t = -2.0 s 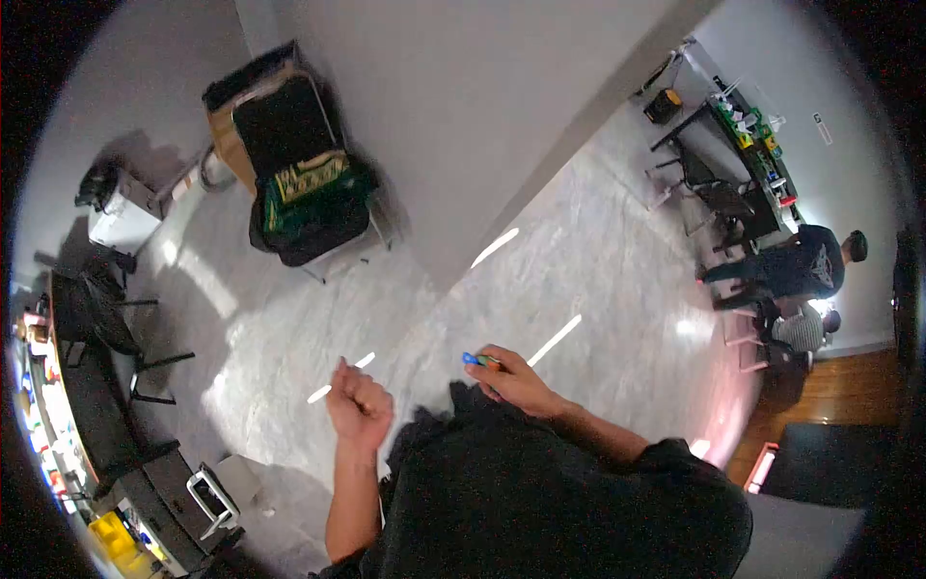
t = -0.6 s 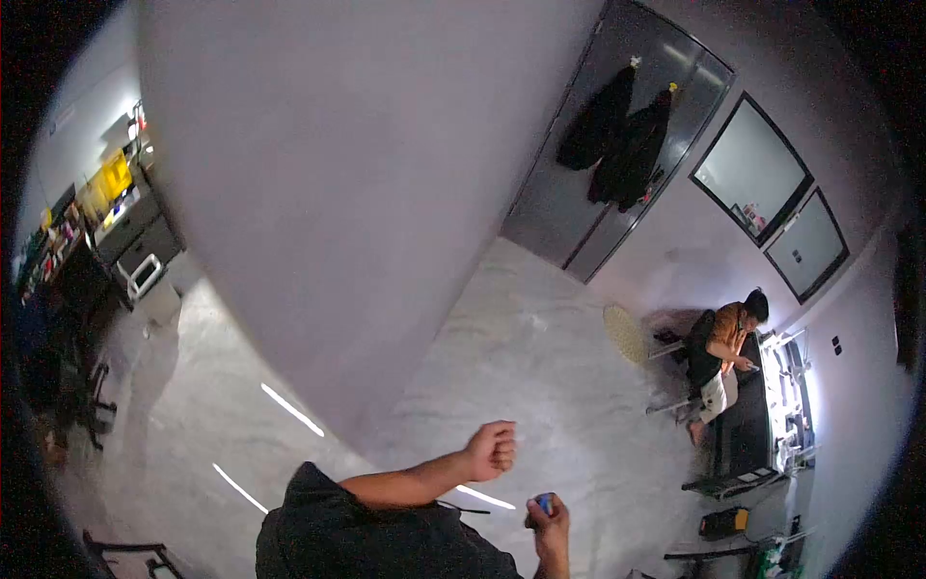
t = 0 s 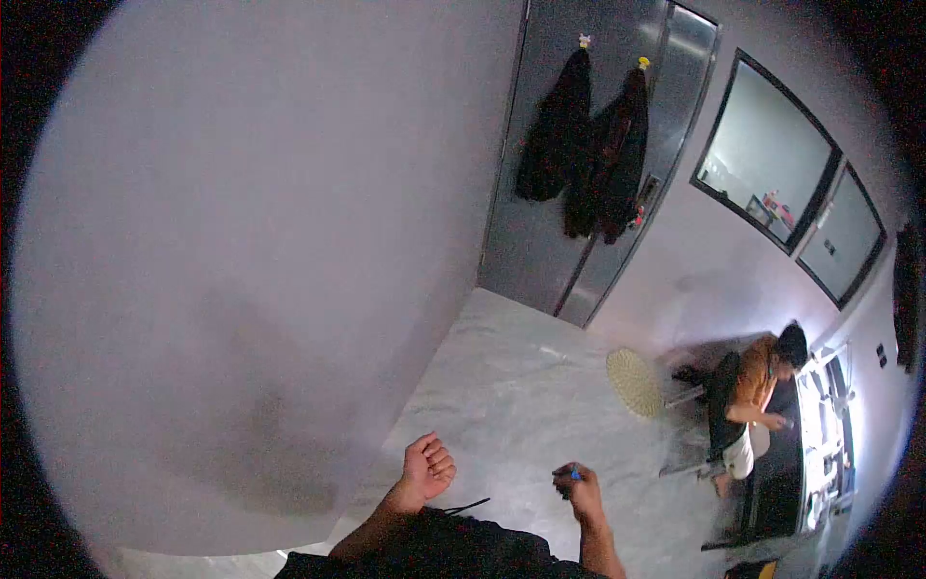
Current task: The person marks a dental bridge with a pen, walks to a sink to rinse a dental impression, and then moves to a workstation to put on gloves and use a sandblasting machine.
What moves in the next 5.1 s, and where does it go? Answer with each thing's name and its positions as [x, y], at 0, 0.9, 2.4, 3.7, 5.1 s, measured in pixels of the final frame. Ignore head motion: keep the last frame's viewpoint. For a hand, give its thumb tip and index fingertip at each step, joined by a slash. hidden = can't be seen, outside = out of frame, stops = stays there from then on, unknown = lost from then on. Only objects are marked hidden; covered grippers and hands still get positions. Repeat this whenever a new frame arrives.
small blue and orange tool: [569, 475] [661, 214] [651, 207] [604, 214] hidden
dark gray metal door: [593, 162] [593, 162] [551, 127] [488, 129] hidden
left hand: [433, 433]/[424, 454] [585, 233]/[584, 240] [625, 252]/[632, 261] [567, 216]/[574, 221] [604, 161]/[599, 160]
right hand: [559, 478]/[555, 476] [655, 208]/[654, 205] [651, 206]/[642, 205] [603, 214]/[602, 219] [666, 252]/[666, 259]

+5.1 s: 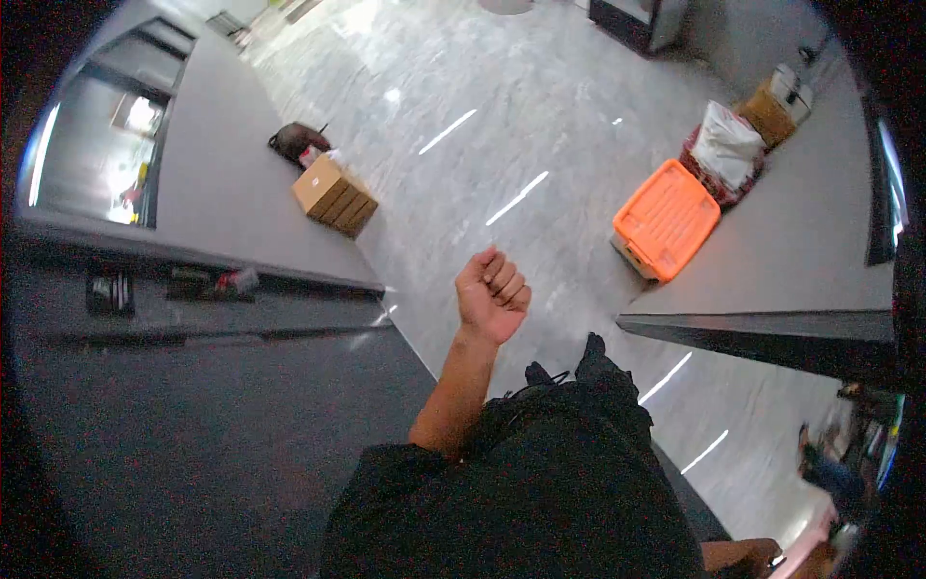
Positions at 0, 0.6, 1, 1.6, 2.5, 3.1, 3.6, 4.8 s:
small blue and orange tool: hidden hidden hidden [758, 445] [463, 55] [386, 15] hidden hidden
dark gray metal door: hidden hidden outside [767, 572] hidden hidden hidden hidden
left hand: [489, 247]/[483, 279] [541, 209]/[529, 232] [639, 164]/[622, 175] [552, 91]/[532, 94] [379, 24]/[372, 31] [306, 62]/[308, 61] outside outside
right hand: [811, 498]/[809, 501] [766, 566]/[762, 569] [771, 528]/[766, 536] [777, 429]/[770, 443] [609, 129]/[621, 137] [380, 17]/[387, 20] [416, 26]/[421, 28] [377, 5]/[381, 6]

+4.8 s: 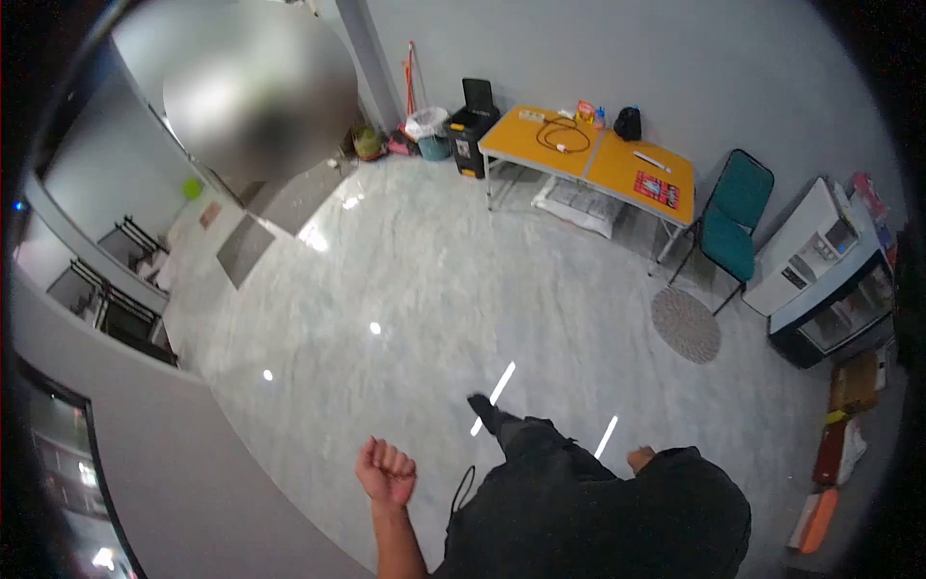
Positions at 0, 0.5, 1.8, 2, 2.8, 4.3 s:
small blue and orange tool: hidden [426, 277] [286, 174] hidden hidden [254, 113]
left hand: [368, 438]/[375, 464] [267, 341]/[271, 356] [206, 195]/[205, 197] [207, 185]/[206, 187] [210, 150]/[209, 152] [225, 125]/[224, 126]
right hand: [633, 464]/[632, 458] [422, 278]/[425, 280] [284, 174]/[284, 176] [299, 191]/[299, 192] [278, 155]/[281, 157] [253, 114]/[254, 113]

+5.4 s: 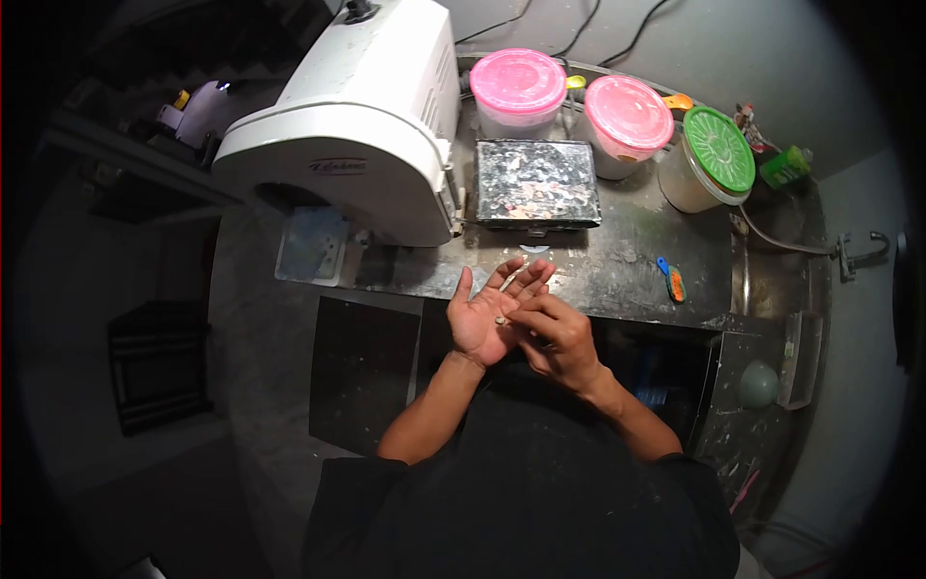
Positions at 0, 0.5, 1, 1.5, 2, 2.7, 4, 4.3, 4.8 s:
left hand: [465, 266]/[520, 260] [333, 348]/[368, 333] [227, 387]/[235, 372] [182, 299]/[185, 284] [156, 232]/[159, 219] [184, 115]/[185, 111] [176, 67]/[178, 63] [159, 79]/[161, 74] [139, 102]/[141, 97]
right hand: [517, 333]/[513, 317] [385, 385]/[367, 381] [253, 404]/[241, 400] [185, 312]/[184, 308] [159, 238]/[158, 236] [177, 122]/[178, 121] [176, 66]/[176, 66] [160, 74]/[160, 74] [141, 96]/[140, 97]

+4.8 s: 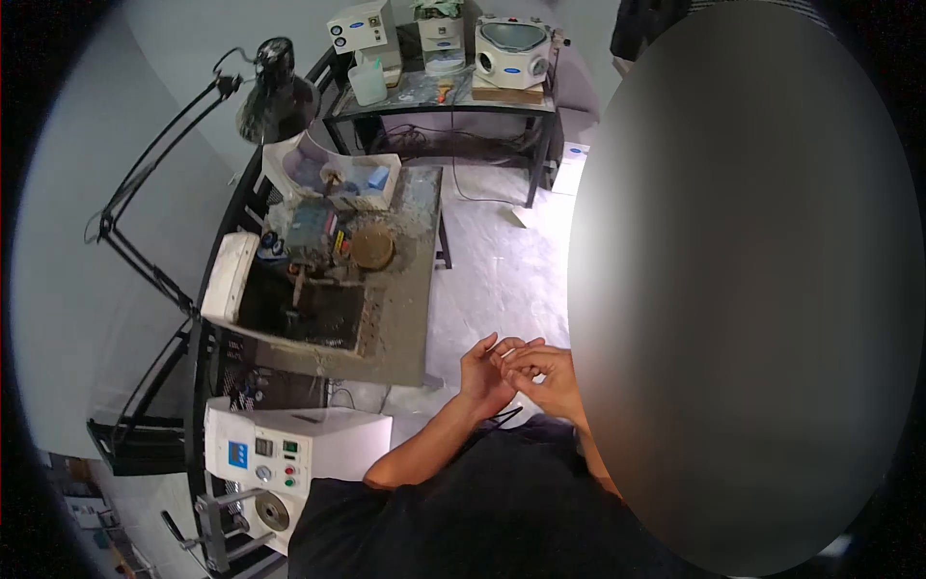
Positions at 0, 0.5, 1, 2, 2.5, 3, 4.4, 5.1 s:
white latex glove: [438, 7] [438, 7] [438, 7] [438, 7] [438, 7] [438, 7] outside [417, 11]
white latex glove: hidden hidden [431, 4] [431, 4] [431, 4] [431, 4] outside [413, 12]
left hand: [493, 335]/[520, 345] [445, 179]/[461, 172] [428, 105]/[437, 101] [426, 81]/[429, 83] [421, 79]/[424, 82] [412, 82]/[418, 80] [418, 98]/[410, 98] [416, 31]/[412, 35]
right hand: [515, 374]/[512, 366] [477, 127]/[476, 130] [488, 66]/[487, 67] [449, 89]/[447, 90] [452, 91]/[453, 93] [441, 32]/[442, 31] outside outside

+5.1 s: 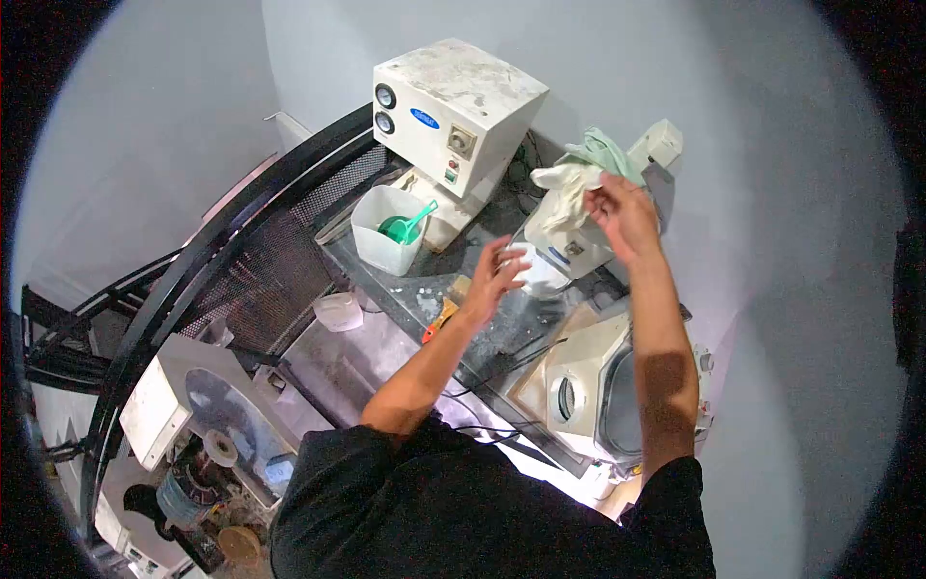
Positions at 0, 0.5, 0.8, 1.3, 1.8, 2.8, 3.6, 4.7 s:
white latex glove: [572, 191] [541, 248] [534, 255] [553, 270] [534, 301] [439, 417] [449, 410] [431, 365]
white latex glove: [558, 200] [506, 260] [481, 269] [460, 268] stops
left hand: [518, 260]/[511, 243] [486, 263]/[500, 262] [472, 264]/[486, 259] [474, 278]/[472, 276] [513, 302]/[512, 308] [444, 412]/[439, 409] [447, 412]/[444, 407] [437, 379]/[438, 367]
right hand: [603, 176]/[598, 180] [581, 227]/[575, 230] [583, 234]/[571, 237] [582, 243]/[572, 247] [582, 254]/[572, 261] [458, 411]/[464, 405] [464, 411]/[470, 408] [470, 402]/[475, 400]

